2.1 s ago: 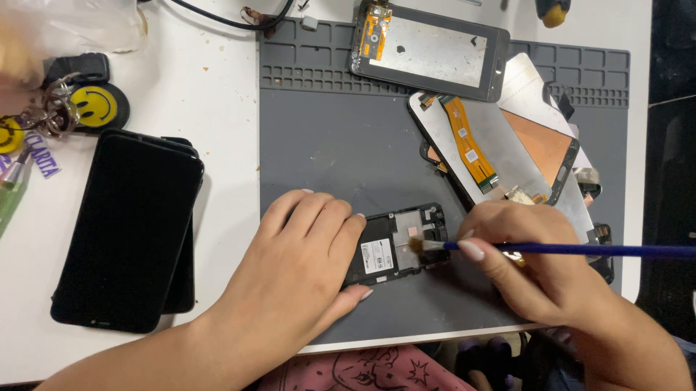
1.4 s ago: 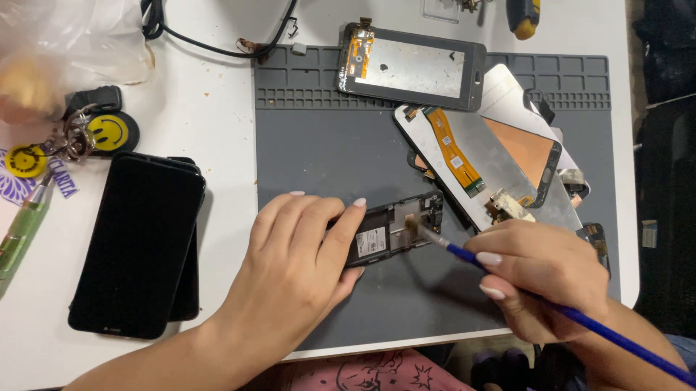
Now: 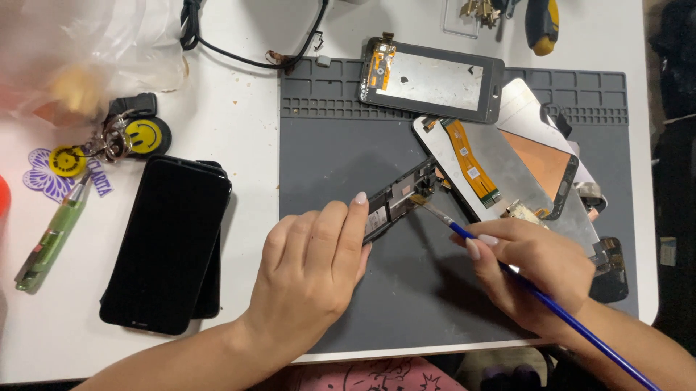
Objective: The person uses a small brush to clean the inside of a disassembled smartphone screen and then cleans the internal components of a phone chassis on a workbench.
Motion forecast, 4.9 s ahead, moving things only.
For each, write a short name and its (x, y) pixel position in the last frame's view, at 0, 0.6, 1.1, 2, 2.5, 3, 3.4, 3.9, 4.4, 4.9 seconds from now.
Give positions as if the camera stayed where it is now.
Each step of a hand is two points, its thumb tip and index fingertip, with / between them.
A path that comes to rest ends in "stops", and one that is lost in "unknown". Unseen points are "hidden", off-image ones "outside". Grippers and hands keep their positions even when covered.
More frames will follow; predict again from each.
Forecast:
blue-handled small brush: (536, 294) (545, 292) (555, 292) (562, 306) (573, 277) (581, 274) (574, 280) (553, 285) (536, 299) (545, 289)
left hand: (364, 236)/(360, 200) (372, 233)/(368, 204) (372, 234)/(367, 201) (374, 238)/(365, 199) (375, 238)/(363, 197) (374, 238)/(364, 195) (374, 238)/(360, 193) (371, 237)/(357, 191) (369, 237)/(353, 185) (369, 237)/(348, 185)
right hand: (480, 244)/(480, 252) (482, 243)/(500, 253) (486, 246)/(503, 242) (489, 254)/(496, 264) (514, 225)/(520, 235) (524, 221)/(524, 231) (513, 227)/(521, 241) (494, 228)/(520, 247) (470, 255)/(501, 265) (483, 236)/(491, 250)

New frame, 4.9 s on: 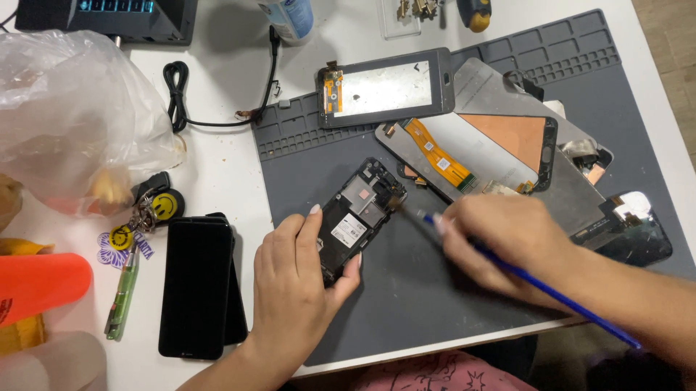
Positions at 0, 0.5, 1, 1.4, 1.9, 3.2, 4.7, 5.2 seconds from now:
blue-handled small brush: (513, 273) (509, 258) (506, 266) (496, 283) (491, 274) (498, 291) (500, 298) (510, 291)
left hand: (353, 251)/(313, 212) (355, 251)/(312, 211) (354, 251)/(312, 211) (354, 251)/(313, 212) (354, 249)/(316, 213) (354, 249)/(318, 213) (357, 254)/(330, 218) (356, 253)/(329, 217)
right hand: (442, 232)/(457, 243) (442, 219)/(448, 224) (437, 226)/(451, 232) (418, 257)/(431, 264) (422, 241)/(434, 247) (424, 252)/(449, 259) (419, 264)/(432, 268) (430, 262)/(448, 268)

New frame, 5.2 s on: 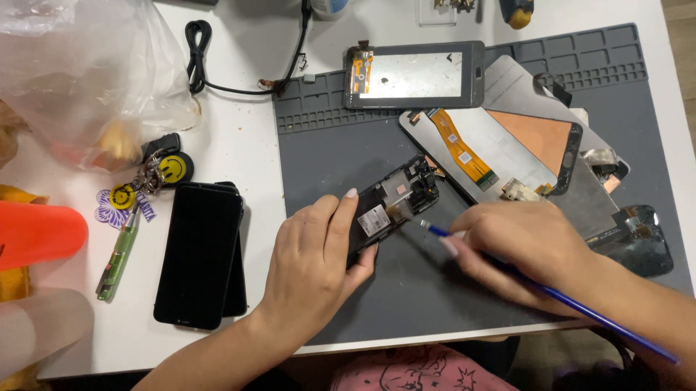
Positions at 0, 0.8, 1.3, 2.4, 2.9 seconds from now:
blue-handled small brush: (534, 283) (520, 301) (516, 280) (540, 279) (551, 272)
right hand: (454, 249)/(470, 257) (440, 259)/(479, 267) (471, 225)/(502, 251) (462, 233)/(478, 243) (470, 222)/(484, 237)

